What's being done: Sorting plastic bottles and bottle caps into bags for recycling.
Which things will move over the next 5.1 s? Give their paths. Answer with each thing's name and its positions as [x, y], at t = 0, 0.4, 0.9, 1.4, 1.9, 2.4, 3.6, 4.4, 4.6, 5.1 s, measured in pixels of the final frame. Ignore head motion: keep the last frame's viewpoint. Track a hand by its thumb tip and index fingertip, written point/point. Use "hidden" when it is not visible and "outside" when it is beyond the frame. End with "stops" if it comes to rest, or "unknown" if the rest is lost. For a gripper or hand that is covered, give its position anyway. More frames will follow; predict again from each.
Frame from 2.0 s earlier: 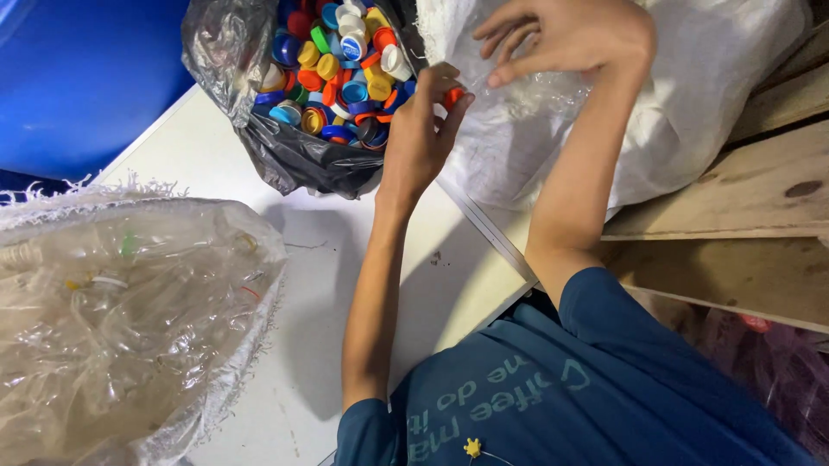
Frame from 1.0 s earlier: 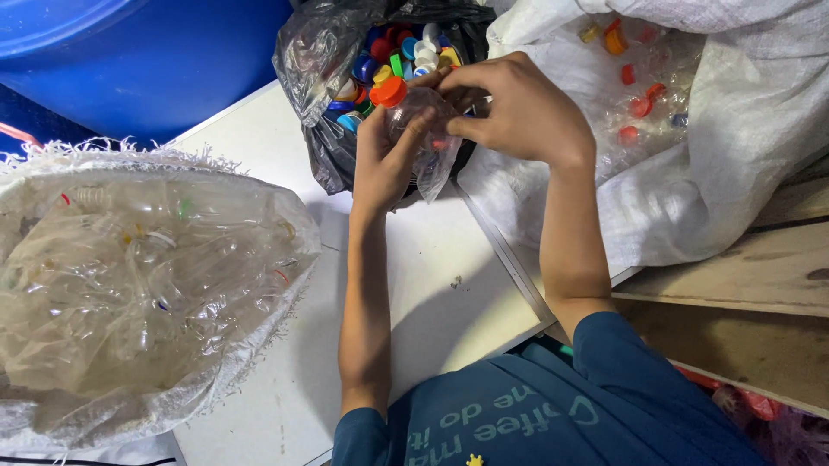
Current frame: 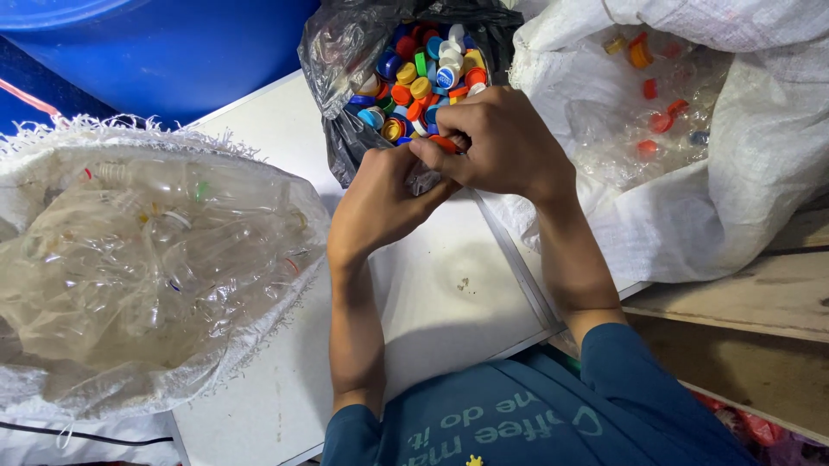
clear plastic bottle: [425, 181] [401, 214] [410, 192] [413, 225] [399, 238] [402, 213] [434, 245] [435, 256] [429, 252] [466, 247]
red-orange bottle cap: [442, 144] [437, 148] [434, 154] [425, 170] [416, 186] [426, 172] [453, 86] [465, 87] [463, 85] hidden
left hand: [452, 181]/[443, 160] [435, 187]/[426, 185] [438, 200]/[423, 180] [444, 212]/[448, 207] [404, 234]/[420, 218] [435, 222]/[426, 207] [421, 130]/[416, 94] [462, 229]/[468, 201] [471, 207]/[472, 206] [468, 200]/[469, 166]
right hand: [412, 149]/[466, 143] [404, 156]/[451, 161] [399, 156]/[435, 160] [421, 169]/[452, 169] [410, 203]/[426, 182] [437, 194]/[420, 161] [451, 99]/[450, 70] [464, 88]/[455, 64] [462, 89]/[452, 69] [448, 163]/[434, 129]

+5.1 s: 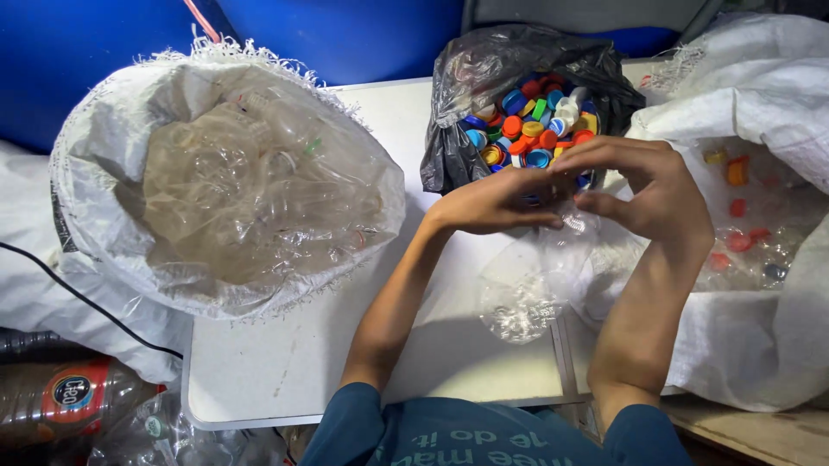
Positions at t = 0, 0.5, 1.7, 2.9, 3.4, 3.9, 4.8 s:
clear plastic bottle: [538, 278] [501, 259] [571, 207] [561, 203] [588, 204] [546, 296] [568, 187]
left hand: [552, 238]/[563, 209] [488, 231]/[584, 217] [562, 238]/[544, 200] [571, 227]/[561, 219] [582, 229]/[582, 194] [532, 299]/[570, 300] [569, 197]/[563, 155]
right hand: [567, 196]/[564, 162] [573, 196]/[591, 203] [584, 137]/[599, 153] [574, 174]/[582, 199] [645, 158]/[650, 196] [623, 377]/[604, 355] [567, 144]/[571, 157]

